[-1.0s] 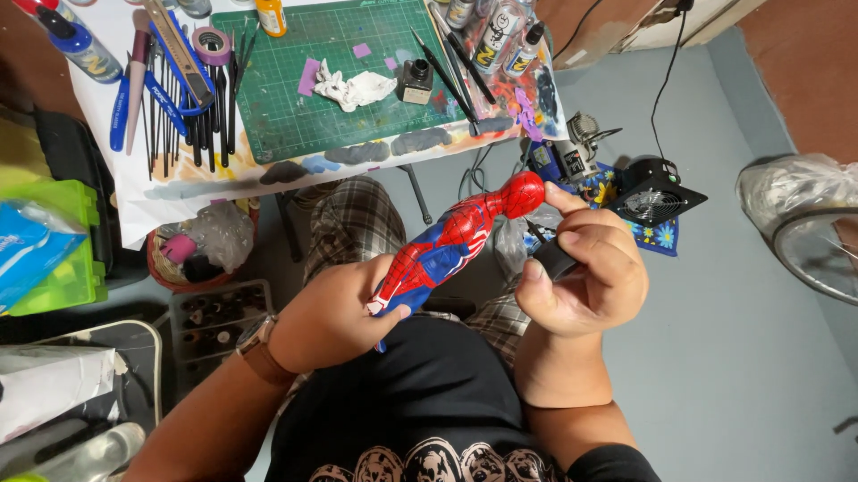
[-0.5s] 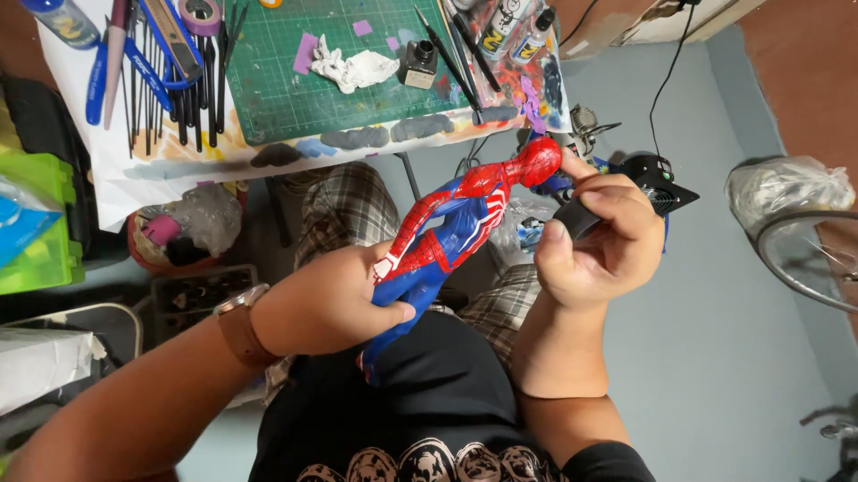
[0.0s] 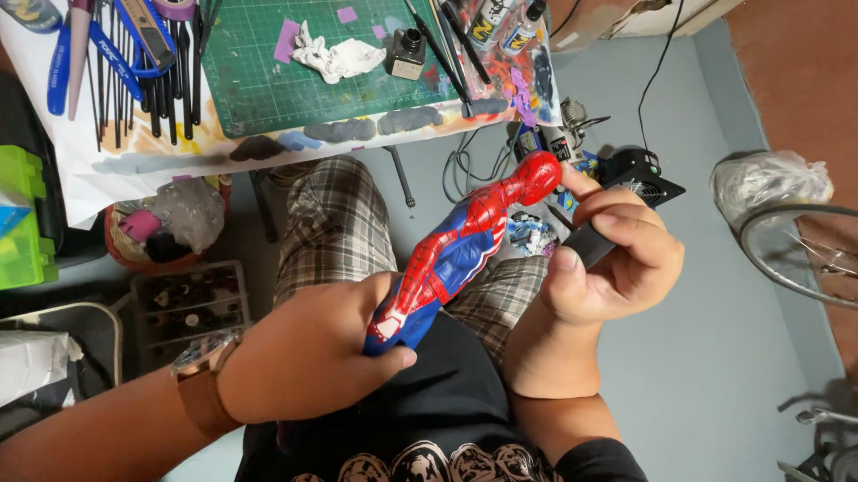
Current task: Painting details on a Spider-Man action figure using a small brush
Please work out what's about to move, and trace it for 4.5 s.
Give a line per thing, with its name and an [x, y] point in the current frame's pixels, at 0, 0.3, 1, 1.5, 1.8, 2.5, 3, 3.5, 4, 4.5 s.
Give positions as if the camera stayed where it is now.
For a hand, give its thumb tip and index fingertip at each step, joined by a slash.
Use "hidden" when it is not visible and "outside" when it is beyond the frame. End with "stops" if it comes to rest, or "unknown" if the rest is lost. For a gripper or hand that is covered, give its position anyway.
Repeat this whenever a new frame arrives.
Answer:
Spider-Man action figure: [449, 261] [445, 264] [437, 263] [436, 262] [437, 261] [438, 261] [439, 261] [437, 262] [435, 263] [427, 263]
black bottle cap with applicator brush: [589, 242] [586, 244] [571, 249] [560, 239] [559, 237] [561, 237] [562, 237] [560, 238] [556, 242] [565, 231]
left hand: [407, 360]/[391, 326] [403, 365]/[388, 332] [397, 356]/[408, 317] [395, 352]/[406, 314] [396, 353]/[400, 319] [397, 353]/[397, 321] [397, 352]/[395, 318] [395, 353]/[400, 318] [396, 354]/[397, 320] [392, 344]/[398, 331]
right hand: [566, 254]/[608, 227] [567, 254]/[603, 227] [550, 254]/[589, 233] [536, 245]/[575, 225] [537, 241]/[577, 223] [537, 242]/[578, 224] [537, 241]/[579, 223] [535, 244]/[578, 225] [534, 245]/[573, 229] [545, 238]/[581, 216]

